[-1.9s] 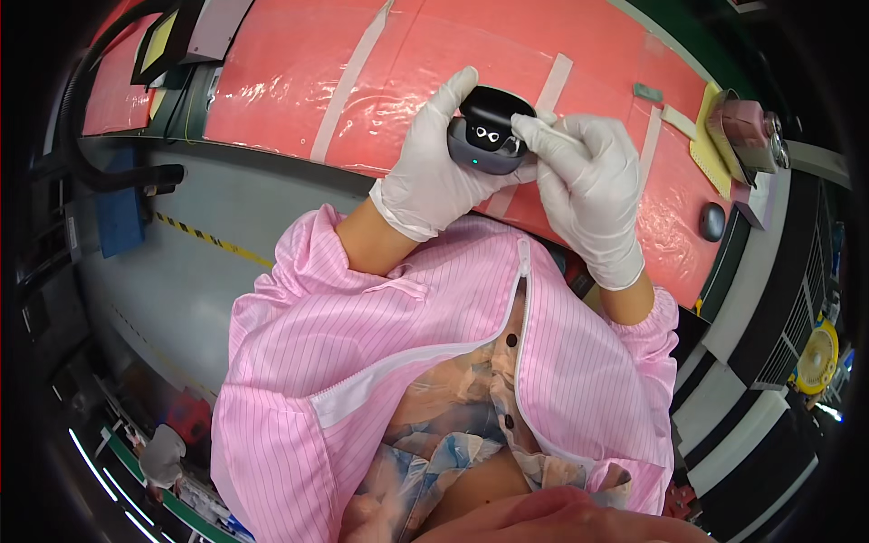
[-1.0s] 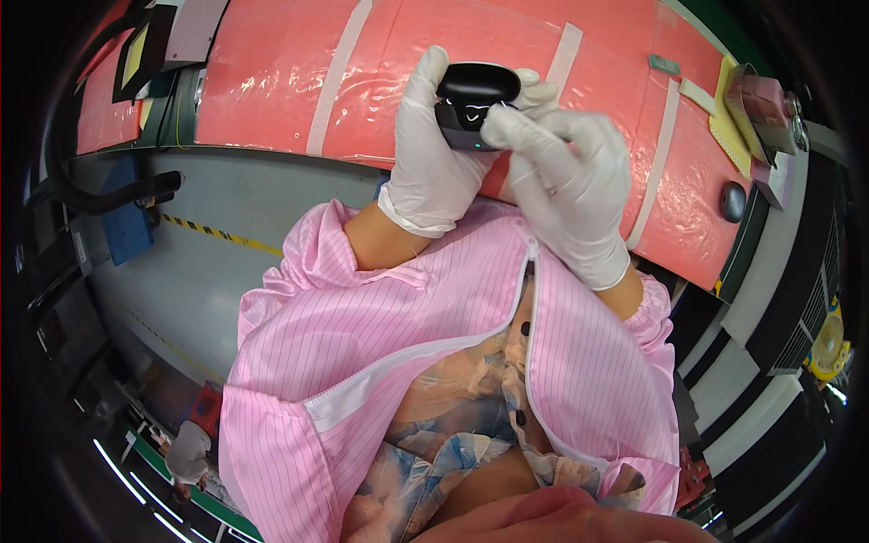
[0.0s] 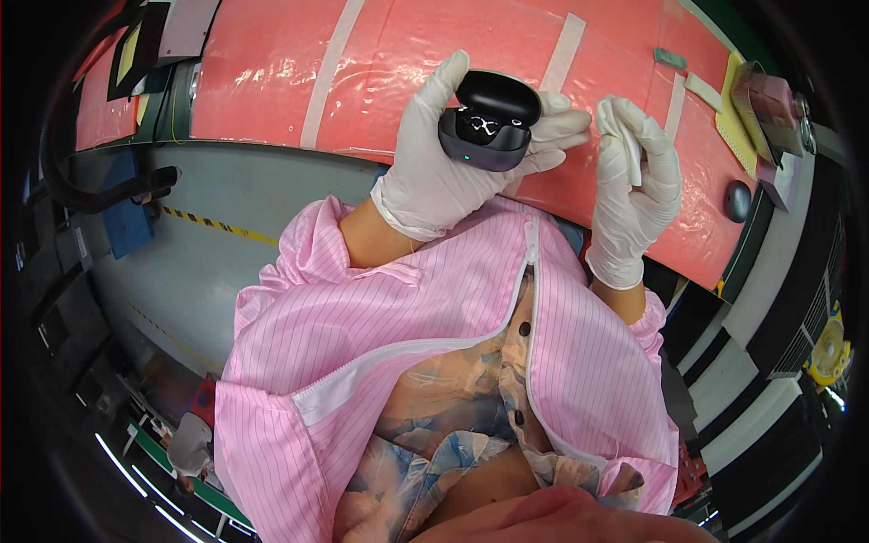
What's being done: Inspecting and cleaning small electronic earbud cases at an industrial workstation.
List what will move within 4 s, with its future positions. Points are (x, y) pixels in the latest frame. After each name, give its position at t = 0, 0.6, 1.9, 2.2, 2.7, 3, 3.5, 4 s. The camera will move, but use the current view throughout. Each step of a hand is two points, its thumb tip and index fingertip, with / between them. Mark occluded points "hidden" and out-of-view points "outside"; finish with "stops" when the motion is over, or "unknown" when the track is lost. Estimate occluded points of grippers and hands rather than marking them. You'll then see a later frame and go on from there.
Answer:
dark gray earbud case: (489, 121) (490, 123) (485, 140) (464, 140) (460, 124) (450, 128) (453, 134) (450, 91)
white cleaning cloth: (623, 143) (625, 147) (525, 154) (540, 115) (495, 157) (500, 171) (545, 166) (433, 134)
left hand: (457, 56)/(552, 93) (466, 63)/(552, 102) (480, 133)/(522, 106) (433, 116)/(507, 96) (428, 118)/(509, 79) (366, 105)/(502, 72) (377, 125)/(514, 78) (383, 58)/(481, 59)
right hand: (605, 137)/(617, 106) (599, 134)/(607, 115) (536, 174)/(525, 159) (569, 149)/(550, 123) (499, 157)/(486, 127) (494, 213)/(479, 183) (534, 163)/(541, 138) (460, 156)/(429, 139)

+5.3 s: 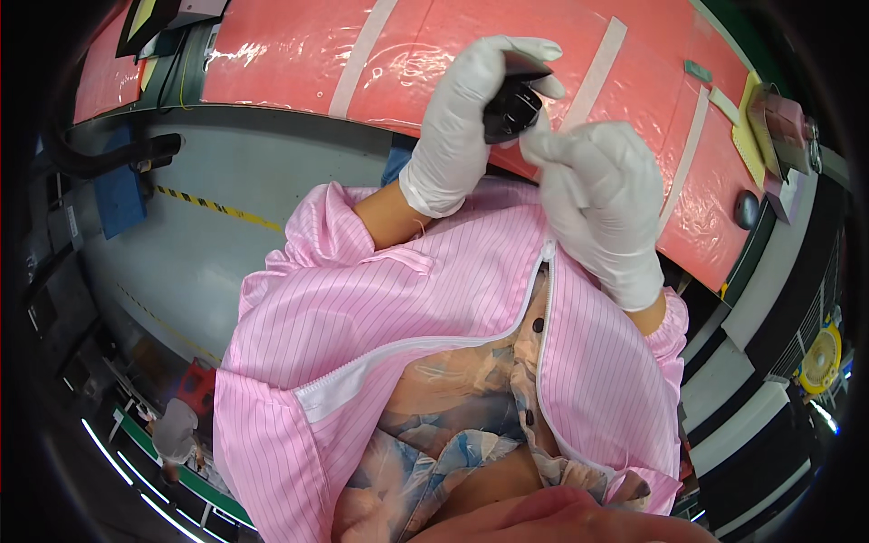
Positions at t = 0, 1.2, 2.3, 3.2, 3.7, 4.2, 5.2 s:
dark gray earbud case: (513, 100) (529, 103) (545, 111) (520, 59) (530, 86) (528, 94) (542, 109)
white cleaning cloth: (539, 140) (612, 93) (633, 107) (635, 106) (586, 107) (579, 112) (622, 105)
left hand: (449, 25)/(544, 47) (502, 43)/(562, 98) (492, 27)/(608, 84) (453, 0)/(559, 31) (517, 41)/(563, 44) (508, 58)/(565, 72) (516, 45)/(589, 90)
right hand: (567, 163)/(544, 137) (621, 115)/(608, 95) (629, 103)/(624, 84) (630, 104)/(626, 85) (579, 111)/(574, 70) (573, 110)/(574, 75) (628, 125)/(657, 74)

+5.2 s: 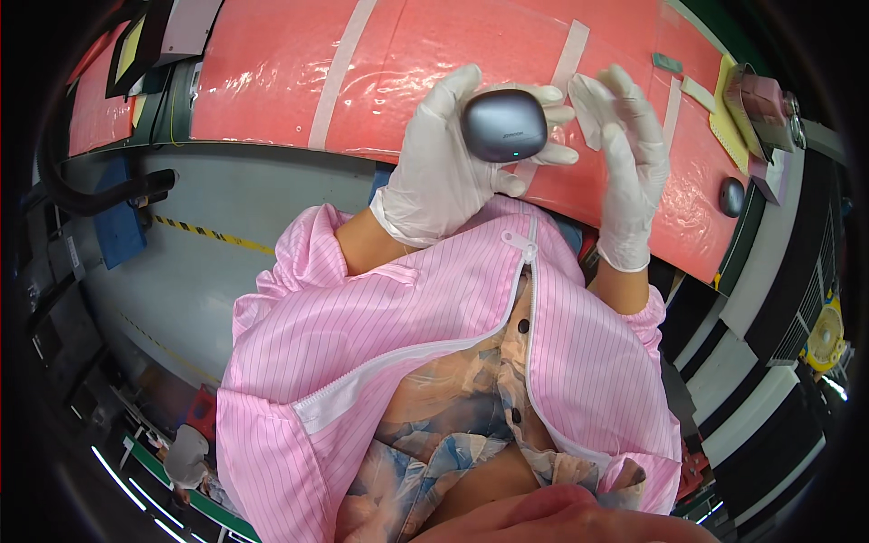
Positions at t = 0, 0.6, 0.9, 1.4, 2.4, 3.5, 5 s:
dark gray earbud case: (504, 125) (497, 131) (511, 125) (537, 137) (786, 259) hidden hidden
dark gray earbud case: (730, 197) (730, 197) (730, 197) (730, 197) (815, 263) hidden hidden
white cleaning cloth: (587, 109) (549, 110) (529, 140) (606, 113) stops
left hand: (471, 66)/(550, 99) (482, 75)/(540, 114) (533, 158)/(523, 58) (552, 178)/(543, 65) (480, 79)/(483, 54) (507, 95)/(513, 74) outside
right hand: (591, 129)/(617, 73) (567, 128)/(558, 101) (557, 154)/(543, 136) (597, 152)/(613, 96) (793, 265)/(792, 247) (831, 222)/(831, 224) (831, 242)/(825, 243)

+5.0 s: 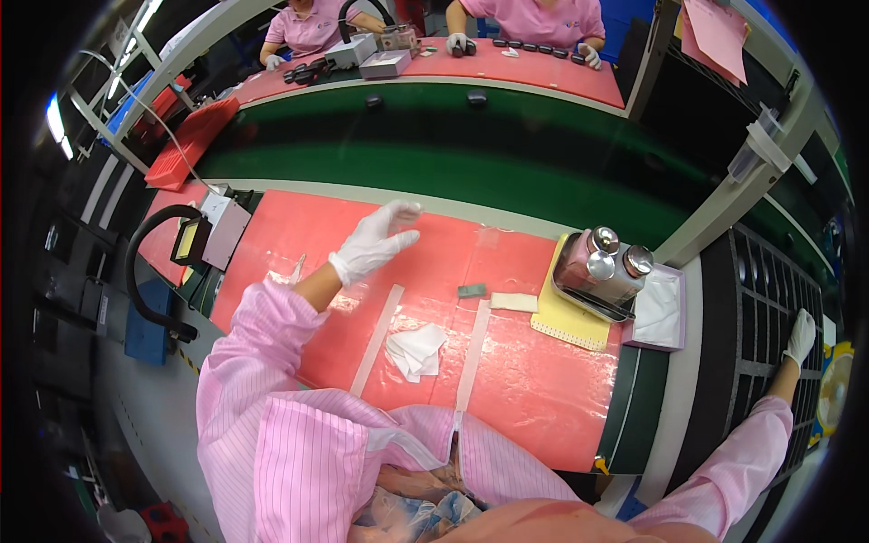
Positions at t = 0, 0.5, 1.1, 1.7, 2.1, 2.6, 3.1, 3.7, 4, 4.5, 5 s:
dark gray earbud case: (477, 99) (477, 99) (435, 147) (380, 220) (373, 232) (360, 231) (363, 227) (363, 234) (352, 240) (363, 266) (380, 268)
left hand: (416, 231)/(418, 209) (480, 115)/(467, 83) (471, 115)/(467, 102) (377, 234)/(379, 212) (372, 243)/(364, 220) (372, 241)/(368, 214) (373, 237)/(374, 212) (380, 239)/(382, 223) (376, 246)/(359, 225) (409, 272)/(418, 253) (417, 283)/(426, 264)
right hand: (801, 305)/(798, 315) (798, 318)/(797, 319) (797, 327)/(798, 327) (798, 319)/(798, 321) (797, 312)/(797, 314) (798, 314)/(794, 322) (802, 312)/(800, 317) (807, 296)/(811, 285) (735, 234)/(724, 205) (422, 257)/(427, 238) (448, 262)/(440, 249)

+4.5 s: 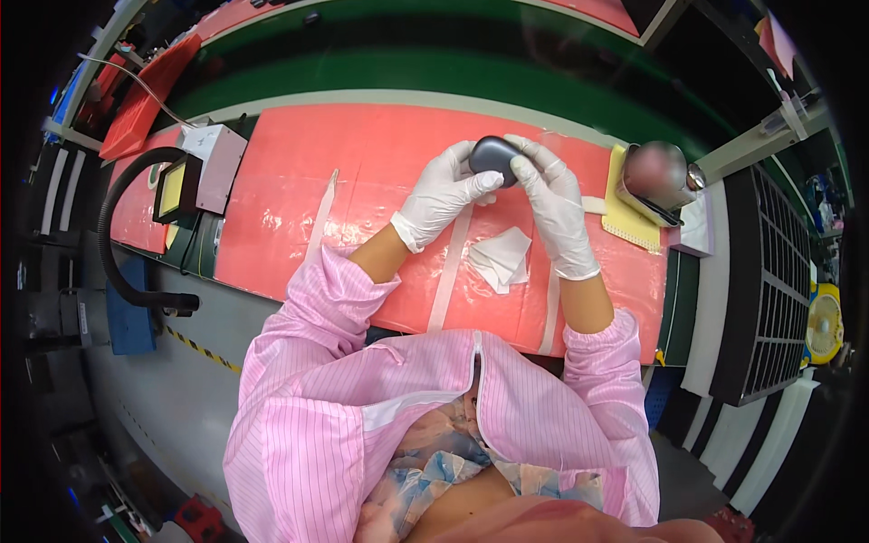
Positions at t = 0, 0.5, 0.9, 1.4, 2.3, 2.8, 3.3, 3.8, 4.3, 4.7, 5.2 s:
dark gray earbud case: (496, 162) (508, 171) (508, 181) (502, 161) (475, 176) (467, 169) (500, 166) (505, 175) (509, 180) (513, 181) (483, 193)
dark gray earbud case: (627, 73) (627, 73) (627, 73) (627, 73) (561, 60) (503, 94) (393, 177) stops
left hand: (502, 173)/(496, 154) (503, 186)/(501, 166) (505, 197)/(500, 177) (477, 100)/(477, 91) (562, 66)/(560, 52) (398, 167)/(394, 124) (494, 184)/(495, 156) (503, 189)/(502, 172) (508, 193)/(504, 183) (508, 190)/(508, 180) (476, 160)/(477, 185)
right hand: (516, 157)/(509, 138) (534, 164)/(519, 151) (524, 172)/(516, 160) (512, 165)/(511, 147) (471, 176)/(473, 163) (472, 170)/(475, 160) (506, 174)/(513, 148) (537, 160)/(515, 154) (534, 173)/(517, 154) (530, 181)/(521, 153) (480, 214)/(484, 168)

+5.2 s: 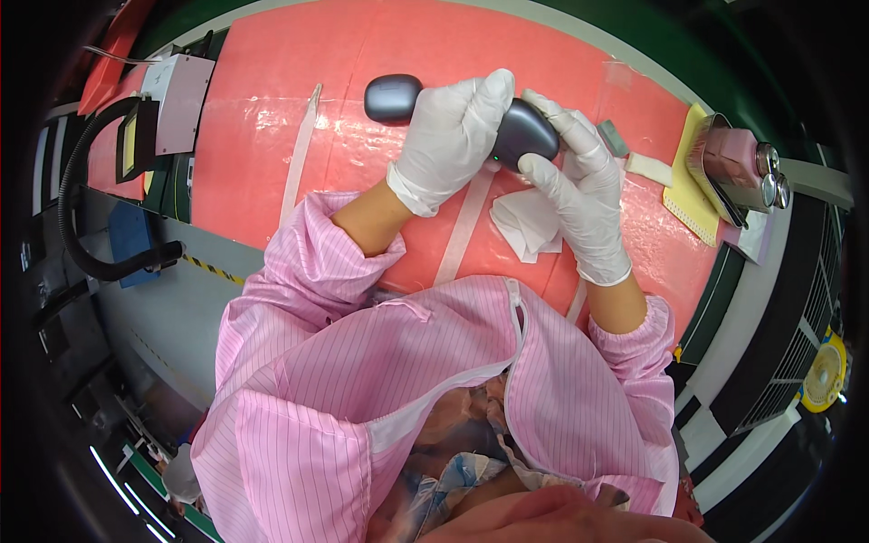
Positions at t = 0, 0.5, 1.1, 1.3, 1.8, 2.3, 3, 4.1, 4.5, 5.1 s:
dark gray earbud case: (523, 134) (530, 126) (492, 138) (475, 205) (482, 204) (475, 214) (465, 247) (201, 227) (221, 221) (272, 242)
white cleaning cloth: (524, 223) (524, 223) (512, 218) (533, 183) (501, 159) (567, 193) (567, 193) (567, 193) (567, 193) (540, 192)
left hand: (518, 89)/(514, 120) (515, 80)/(522, 109) (499, 152)/(509, 103) (486, 220)/(491, 171) (491, 226)/(499, 182) (476, 244)/(480, 188) (455, 278)/(456, 229) (195, 229)/(208, 217) (206, 217)/(217, 210) (197, 224)/(303, 179)
right hand: (516, 166)/(527, 99) (539, 148)/(540, 89) (544, 220)/(528, 207) (540, 210)/(522, 191) (519, 183)/(490, 163) (491, 224)/(492, 184) (482, 235)/(474, 210) (390, 218)/(381, 206) (411, 220)/(399, 206) (561, 203)/(556, 189)

